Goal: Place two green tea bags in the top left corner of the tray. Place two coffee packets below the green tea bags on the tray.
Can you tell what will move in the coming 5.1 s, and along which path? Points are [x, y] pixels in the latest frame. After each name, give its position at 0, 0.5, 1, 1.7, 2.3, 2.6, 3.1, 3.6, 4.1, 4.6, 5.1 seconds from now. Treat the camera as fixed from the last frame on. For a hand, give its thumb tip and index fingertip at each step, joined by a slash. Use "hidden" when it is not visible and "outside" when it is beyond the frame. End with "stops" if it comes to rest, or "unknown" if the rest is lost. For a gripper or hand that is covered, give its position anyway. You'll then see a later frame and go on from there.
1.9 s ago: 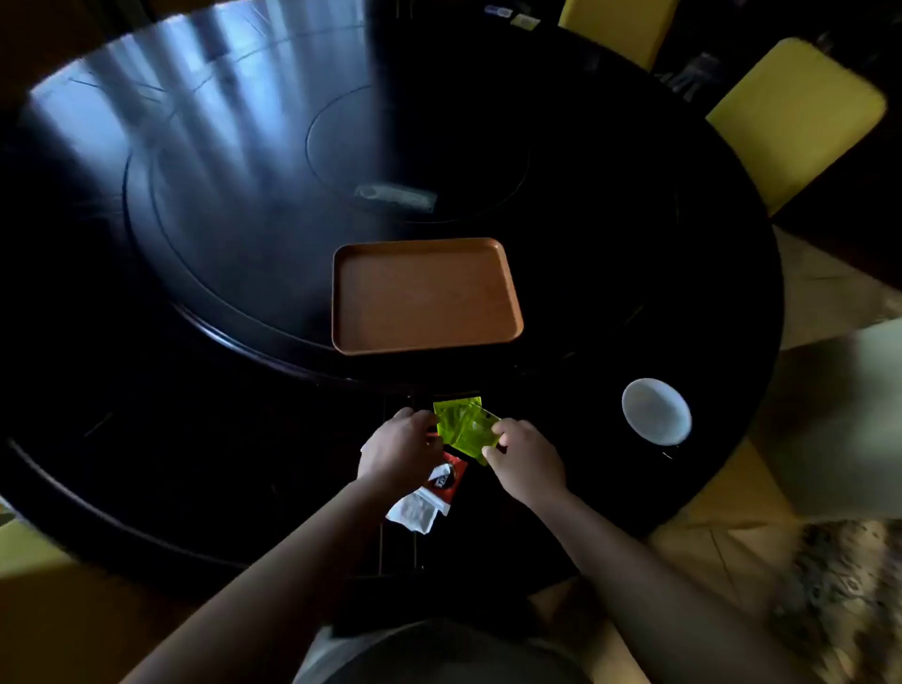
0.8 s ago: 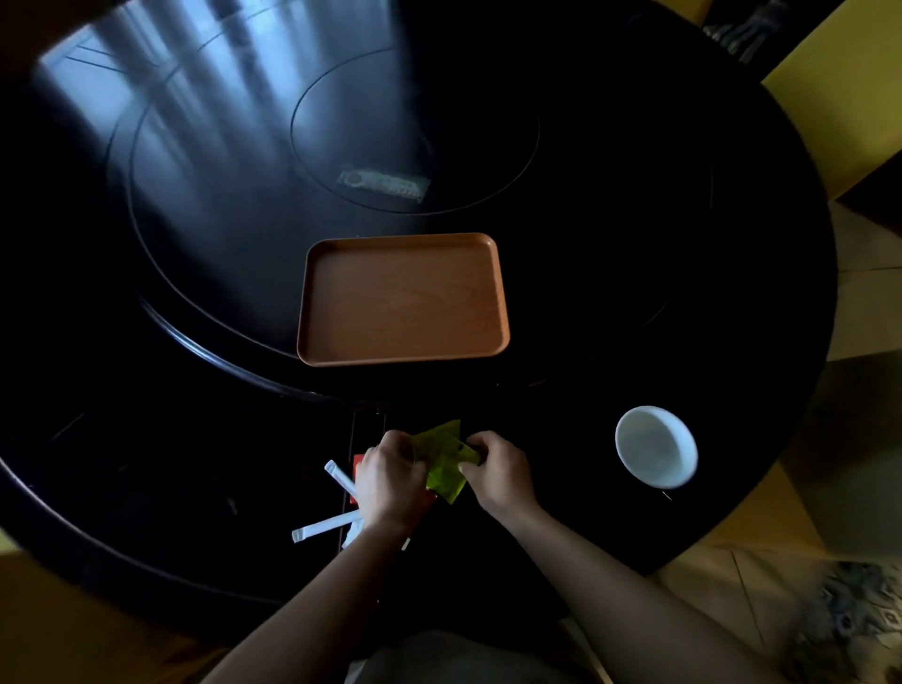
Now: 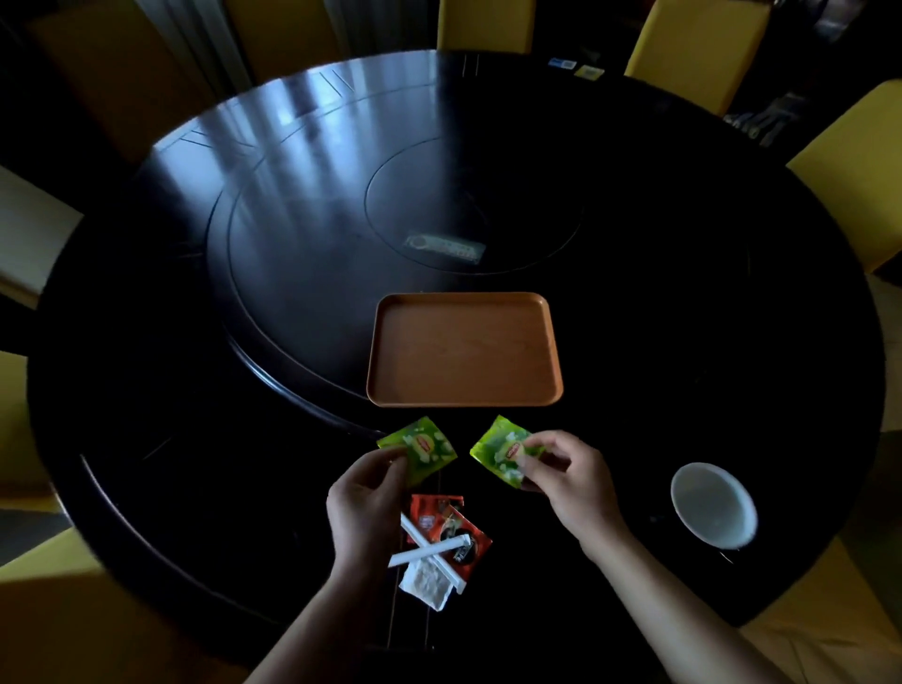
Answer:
green Lipton tea bag: [419, 448] [415, 401] [412, 345] [424, 346] [412, 333] [401, 322] stops
green Lipton tea bag: [506, 450] [498, 406] [477, 351] [462, 348] [451, 329] [444, 320] stops
left hand: [401, 460]/[406, 452] [402, 418]/[387, 397] [417, 358]/[391, 351] [424, 379]/[423, 360] [423, 376]/[423, 353] [419, 361]/[414, 339] [411, 359]/[406, 336] [410, 363]/[406, 337] [412, 359]/[409, 332] [392, 390]/[391, 376] [434, 522]/[430, 494]
right hand: [519, 456]/[521, 447] [519, 403]/[521, 381] [483, 334]/[478, 327] [473, 363]/[472, 345] [461, 349]/[455, 333] [455, 337]/[449, 321] [445, 333]/[444, 316] [446, 333]/[445, 317] [445, 330]/[446, 312] [453, 354]/[454, 344] [478, 529]/[482, 516]

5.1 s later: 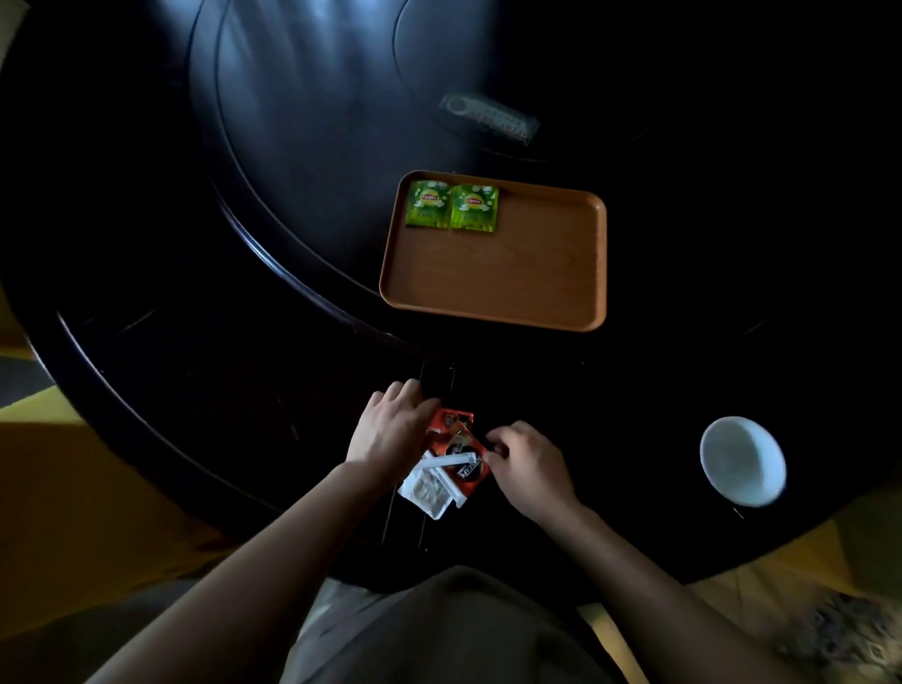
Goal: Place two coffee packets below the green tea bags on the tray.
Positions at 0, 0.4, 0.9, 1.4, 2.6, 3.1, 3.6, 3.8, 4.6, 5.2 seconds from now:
red Nescafe coffee packet: [447, 424] [445, 427] [428, 401] [434, 361] [435, 281] [431, 277] [437, 273] [442, 267] [431, 259] [423, 247]
red Nescafe coffee packet: [464, 458] [464, 455] [500, 419] [498, 370] [504, 283] [501, 283] [491, 276] [493, 270] [481, 266] [471, 259]
left hand: [440, 436]/[437, 406] [436, 425]/[434, 406] [424, 407]/[420, 395] [411, 360]/[418, 356] [416, 266]/[421, 251] [429, 305]/[444, 278] [436, 289]/[445, 262] [438, 280]/[433, 256] [429, 278]/[431, 260] [424, 270]/[426, 255]
right hand: [485, 450]/[490, 436] [475, 465]/[490, 452] [520, 421]/[519, 414] [521, 366]/[518, 361] [517, 254]/[519, 239] [498, 288]/[509, 267] [494, 292]/[495, 266] [501, 286]/[501, 259] [484, 283]/[491, 259] [476, 279]/[485, 252]

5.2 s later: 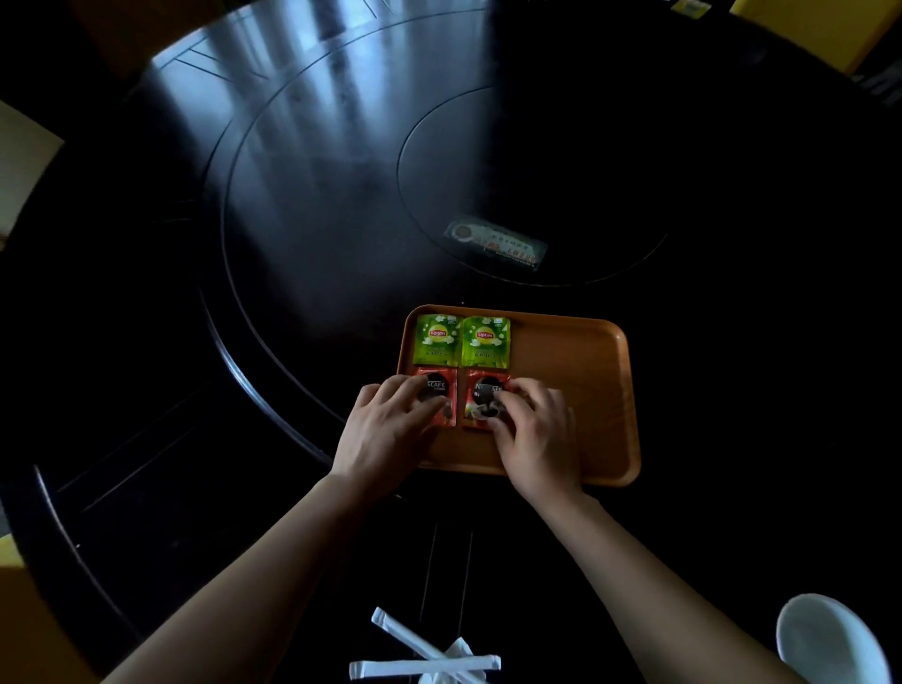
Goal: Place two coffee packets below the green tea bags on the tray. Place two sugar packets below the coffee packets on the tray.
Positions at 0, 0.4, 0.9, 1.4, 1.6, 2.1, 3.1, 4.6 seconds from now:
brown and white sugar packet: hidden hidden hidden hidden hidden hidden outside [419, 511]
brown and white sugar packet: [454, 668] [454, 668] [454, 668] [454, 668] [454, 668] [454, 668] [452, 671] [501, 491]
left hand: [436, 423]/[437, 399] [437, 419]/[437, 400] [438, 417]/[441, 397] [431, 425]/[436, 395] [427, 436]/[432, 403] [399, 605]/[398, 590] outside [419, 511]/[402, 473]
right hand: [493, 424]/[501, 393] [489, 421]/[493, 393] [489, 418]/[494, 389] [487, 419]/[496, 388] [489, 424]/[496, 395] [500, 570]/[503, 560] outside/[459, 660] [505, 503]/[504, 492]

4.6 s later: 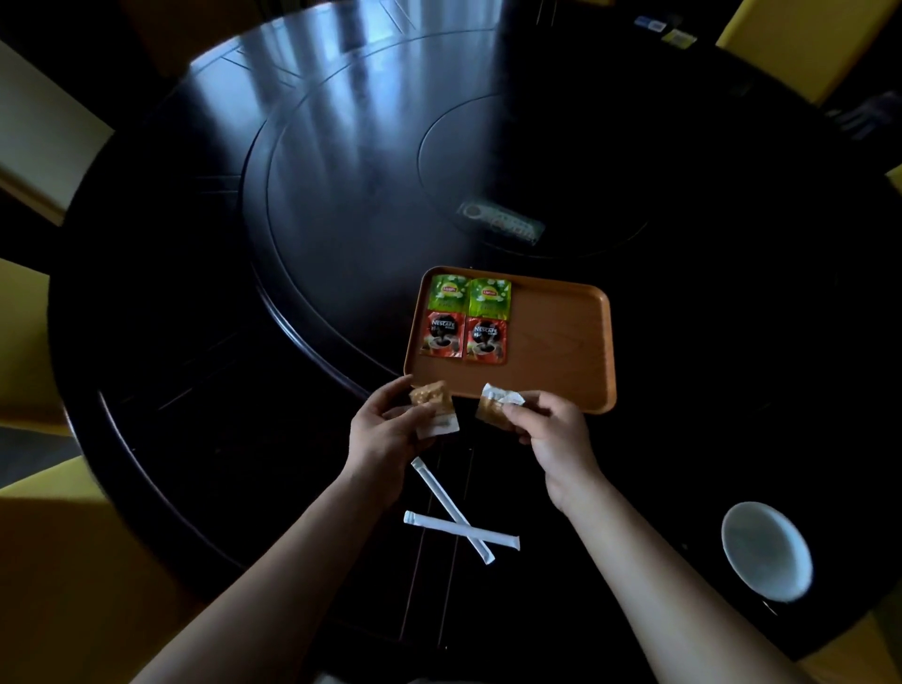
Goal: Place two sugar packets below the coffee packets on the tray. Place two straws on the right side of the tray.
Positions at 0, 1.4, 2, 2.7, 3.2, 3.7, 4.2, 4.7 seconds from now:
brown and white sugar packet: [434, 409] [444, 376] stops
brown and white sugar packet: [500, 406] [489, 383] [485, 382] stops
left hand: [434, 409]/[420, 384] [440, 390]/[441, 385] [442, 409]/[449, 383] [441, 404]/[446, 384] [442, 401]/[447, 381] [437, 419]/[445, 395] [449, 508]/[448, 479] [444, 492]/[433, 490]
right hand: [503, 406]/[503, 400] [499, 383]/[507, 380] [499, 380]/[509, 370] [483, 381]/[501, 370] [486, 379]/[501, 367] [497, 397]/[506, 397] [474, 547]/[486, 524] [494, 576]/[499, 565]

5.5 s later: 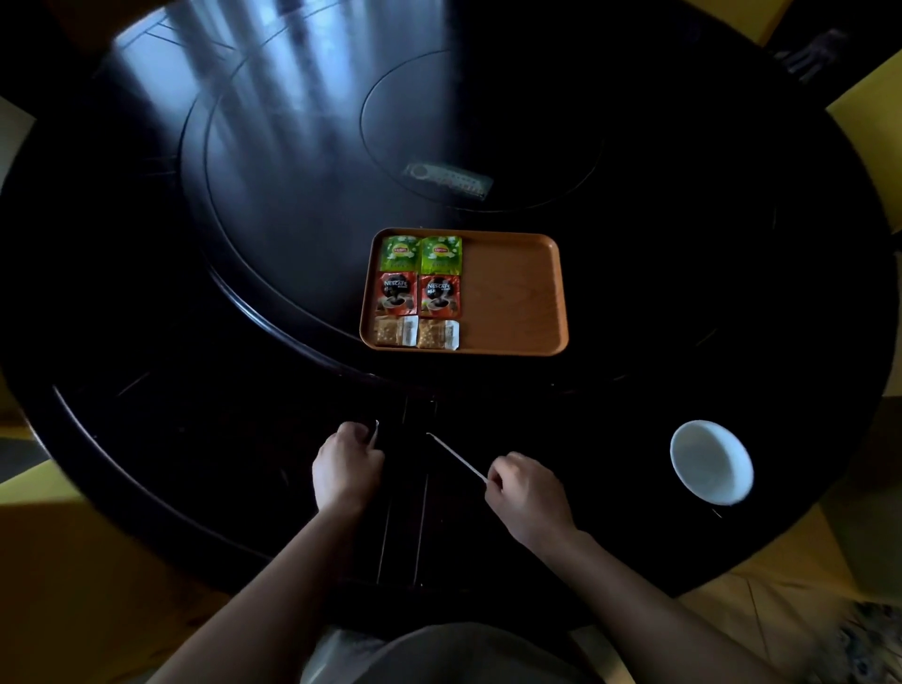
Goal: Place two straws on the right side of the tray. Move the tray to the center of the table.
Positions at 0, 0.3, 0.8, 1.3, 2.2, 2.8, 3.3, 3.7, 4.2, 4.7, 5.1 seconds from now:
white paper-wrapped straw: [374, 439] [387, 469] [433, 373] [480, 296] [479, 300] [487, 296] stops
white paper-wrapped straw: [467, 464] [473, 438] [502, 371] [526, 293] [522, 294] stops
left hand: [373, 452]/[374, 439] [390, 428]/[388, 426] [435, 328]/[432, 324] [477, 268]/[474, 259] [483, 294]/[485, 287] [491, 301]/[492, 295] [488, 296]/[494, 295] [489, 291]/[490, 276] [421, 306]/[418, 298] [363, 318]/[351, 311] [362, 311]/[368, 315]
right hand: [490, 476]/[494, 481] [493, 460]/[497, 466] [520, 396]/[523, 403] [536, 308]/[533, 314] [526, 304]/[529, 302] [518, 306]/[521, 304] [515, 312]/[518, 307] [520, 308]/[521, 305] [544, 314]/[550, 312] [565, 319]/[573, 314] [564, 328]/[574, 325]

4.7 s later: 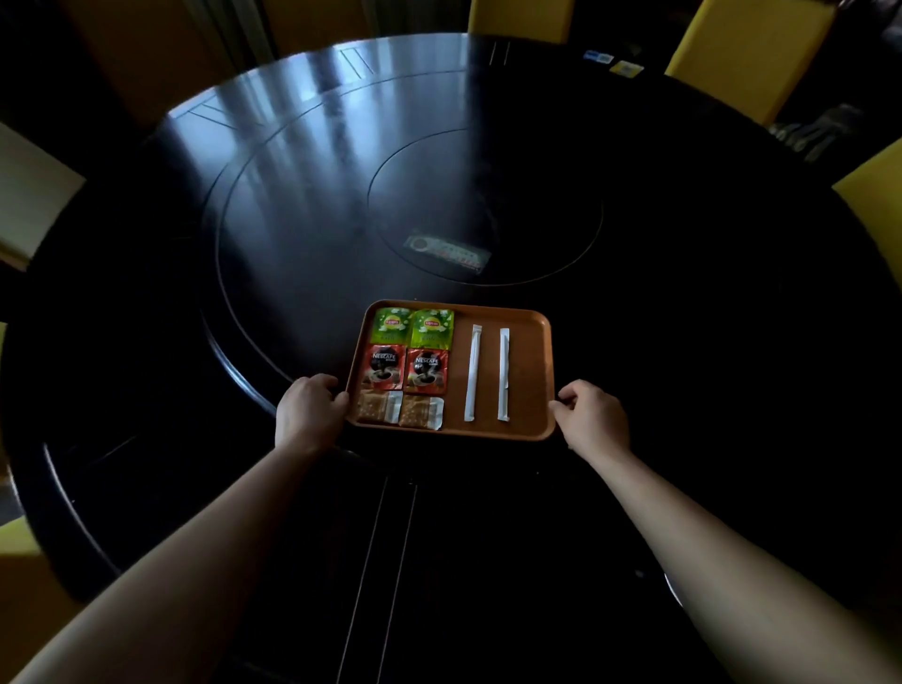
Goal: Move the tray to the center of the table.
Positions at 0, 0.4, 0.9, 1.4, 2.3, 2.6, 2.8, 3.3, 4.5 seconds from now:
brown rectangular tray: [452, 368] [448, 368] [449, 367] [448, 344] [476, 236] [478, 209] [480, 205] [478, 199] [476, 186]
left hand: [346, 393]/[335, 384] [346, 385]/[353, 388] [349, 382]/[357, 384] [348, 359]/[355, 359] [392, 251]/[397, 255] [397, 225]/[402, 231] [402, 220]/[406, 226] [402, 214]/[406, 222] [416, 231]/[412, 221]
right hand: [552, 401]/[562, 396] [552, 410]/[563, 407] [553, 405]/[557, 409] [556, 384]/[559, 390] [564, 265]/[564, 273] [561, 237]/[560, 245] [561, 232]/[560, 240] [557, 227]/[557, 236] [552, 232]/[560, 239]

